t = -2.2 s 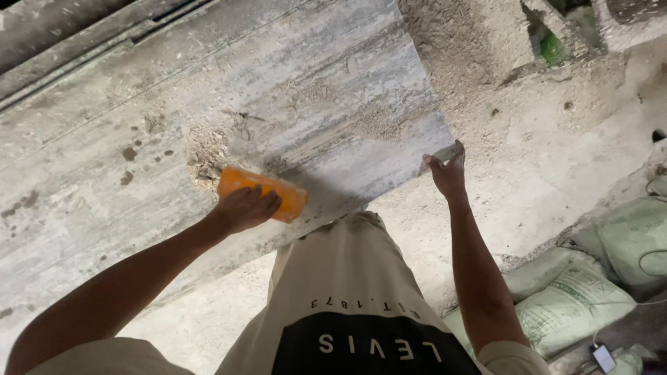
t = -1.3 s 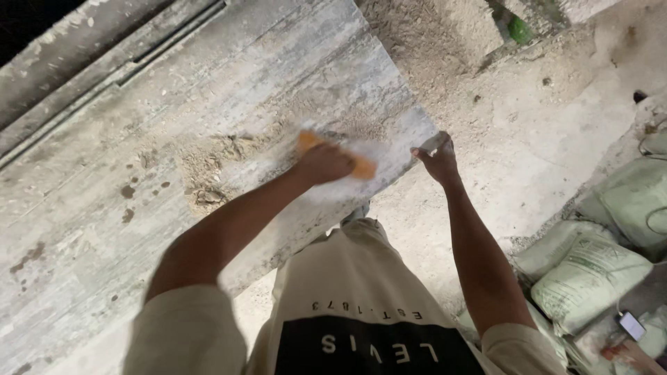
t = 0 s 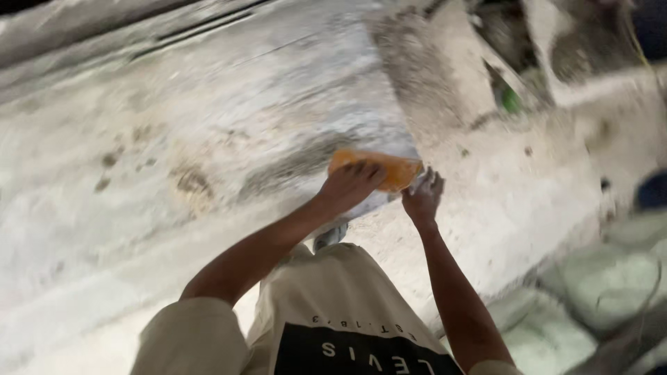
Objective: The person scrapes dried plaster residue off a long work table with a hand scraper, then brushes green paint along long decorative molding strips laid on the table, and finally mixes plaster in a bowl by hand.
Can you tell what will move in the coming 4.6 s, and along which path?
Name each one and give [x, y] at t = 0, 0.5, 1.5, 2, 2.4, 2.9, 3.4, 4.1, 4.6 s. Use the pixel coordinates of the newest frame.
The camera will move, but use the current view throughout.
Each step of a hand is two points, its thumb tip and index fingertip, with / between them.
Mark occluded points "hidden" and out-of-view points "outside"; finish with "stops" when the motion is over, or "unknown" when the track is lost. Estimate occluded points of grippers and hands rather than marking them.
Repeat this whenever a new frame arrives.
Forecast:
orange plastic hand scraper: [375, 169] [139, 254] [265, 122] [163, 144] [263, 71] [366, 31] [267, 158] [349, 97] [269, 198]
left hand: [371, 179]/[382, 165] [127, 251]/[110, 243] [258, 102]/[246, 83] [166, 118]/[142, 112] [268, 73]/[259, 61] [363, 54]/[359, 47] [264, 150]/[266, 145] [342, 78]/[330, 64] [262, 194]/[262, 187]
right hand: [399, 182]/[427, 163] [313, 176]/[319, 152] [342, 166]/[348, 144] [417, 146]/[426, 128] [392, 125]/[401, 104] [385, 130]/[395, 106] [386, 128]/[393, 108] [395, 124]/[404, 107] [422, 137]/[411, 137]

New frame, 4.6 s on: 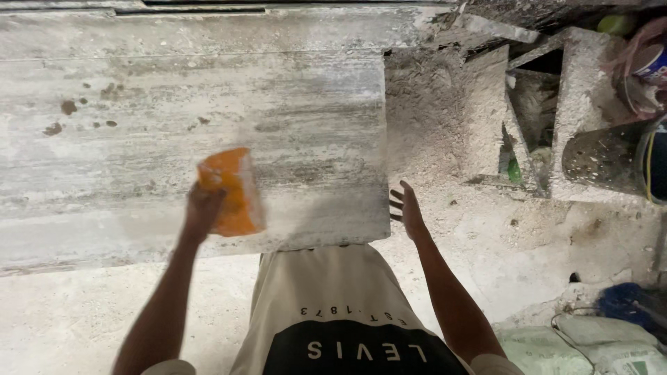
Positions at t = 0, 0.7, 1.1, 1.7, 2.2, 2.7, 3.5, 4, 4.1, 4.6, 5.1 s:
orange plastic hand scraper: [232, 192] [346, 113] [370, 141] [280, 199] [92, 370] [50, 354] outside outside outside outside outside
left hand: [227, 186]/[230, 178] [371, 108]/[368, 88] [370, 160]/[376, 142] [283, 185]/[273, 168] [78, 366]/[81, 362] [46, 358]/[50, 349] outside outside outside outside outside
right hand: [408, 185]/[401, 178] [414, 180]/[416, 170] [426, 167]/[424, 156] [349, 138]/[355, 117] [161, 248]/[164, 239] [49, 294]/[72, 288] outside outside outside outside outside

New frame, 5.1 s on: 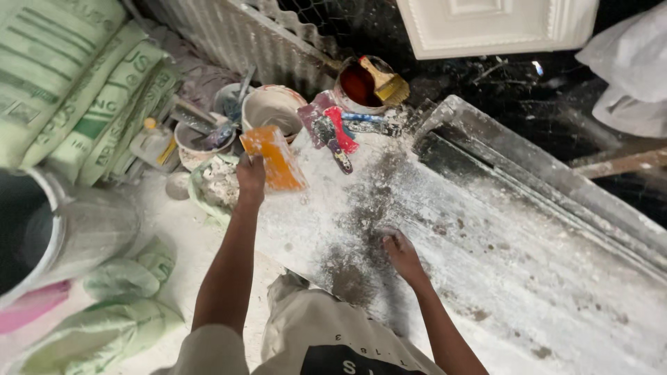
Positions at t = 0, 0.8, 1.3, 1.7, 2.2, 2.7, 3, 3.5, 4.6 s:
orange plastic hand scraper: [274, 158] [336, 156] [338, 162] stops
long dark green molding strip: [542, 214] [542, 214] [542, 214] [576, 227] [565, 255] outside outside outside outside
left hand: [260, 147]/[260, 141] [320, 135]/[316, 130] [411, 209]/[428, 205] [466, 177]/[488, 159] [450, 198]/[456, 195] [381, 335]/[384, 336] [366, 347]/[369, 342] [302, 289]/[302, 286] [367, 325]/[366, 320]
right hand: [384, 234]/[381, 229] [391, 265]/[388, 261] [423, 280]/[432, 277] [428, 300]/[462, 308] [423, 302]/[454, 310] outside outside outside/[483, 366] outside

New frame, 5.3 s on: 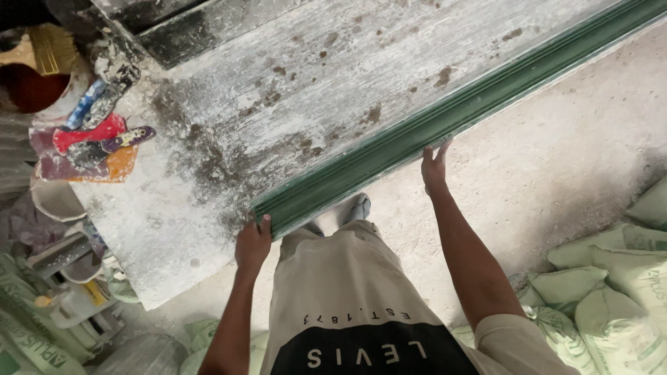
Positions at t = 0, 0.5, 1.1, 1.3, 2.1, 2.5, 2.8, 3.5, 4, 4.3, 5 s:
long dark green molding strip: [448, 115] [458, 105] [440, 133] stops
long olive green molding strip: [208, 26] [208, 26] [208, 26] outside [395, 4] [390, 65] [408, 58] [433, 41] [395, 57] [394, 67] [374, 76]
left hand: [266, 214]/[259, 226] [267, 206]/[267, 227] [249, 40]/[224, 14] [230, 7]/outside [268, 113]/[269, 113] [259, 173]/[256, 167] [291, 159]/[293, 157] [303, 151]/[306, 130] [217, 147]/[198, 159] [229, 153]/[210, 163] [123, 126]/[111, 116]
right hand: [426, 138]/[452, 131] [427, 132]/[446, 123] [391, 81]/[391, 79] [410, 61]/[406, 57] outside [454, 40]/[450, 45] [490, 25]/[481, 26] [463, 50]/[466, 62] [460, 47]/[478, 43] [464, 43]/[489, 36] [252, 112]/[255, 81]

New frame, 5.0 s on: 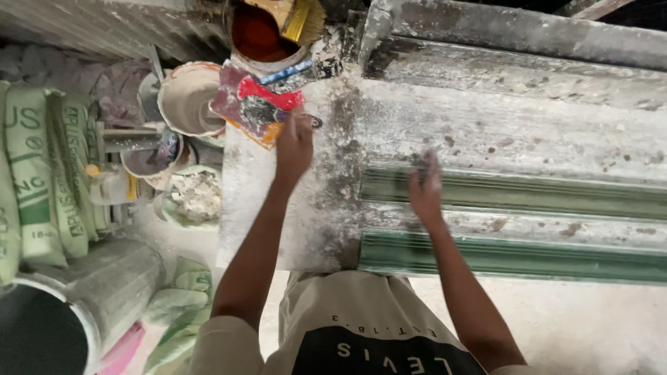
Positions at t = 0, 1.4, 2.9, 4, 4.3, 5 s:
wide paintbrush with wooden handle: [290, 15] [258, 16] [635, 314] outside outside outside
left hand: [308, 115]/[301, 99] [271, 20]/[267, 4] [616, 333]/[648, 341] outside outside outside
right hand: [411, 165]/[431, 142] [380, 198]/[387, 180] [524, 328]/[519, 315] outside outside outside

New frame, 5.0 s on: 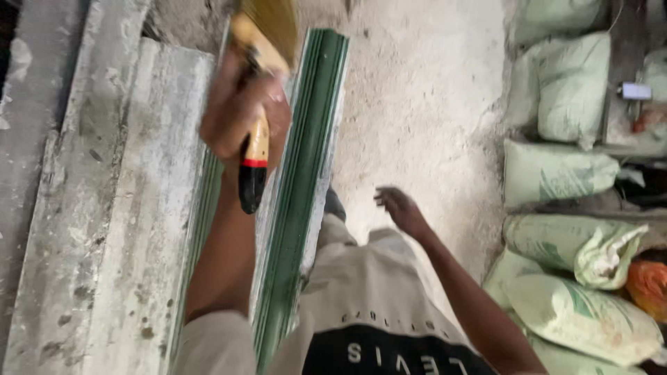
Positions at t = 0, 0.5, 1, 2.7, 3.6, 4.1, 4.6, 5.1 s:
long dark green molding strip: [297, 187] [297, 187] [300, 167] outside stops
wide paintbrush with wooden handle: [258, 89] [250, 28] [233, 83] outside outside outside outside outside
left hand: [270, 84]/[268, 79] [263, 39]/[255, 22] [237, 82]/[232, 72] [116, 351]/[101, 352] outside outside outside outside
right hand: [385, 197]/[377, 189] [347, 97]/[346, 93] [333, 63]/[326, 72] [366, 288]/[360, 276] outside outside outside outside

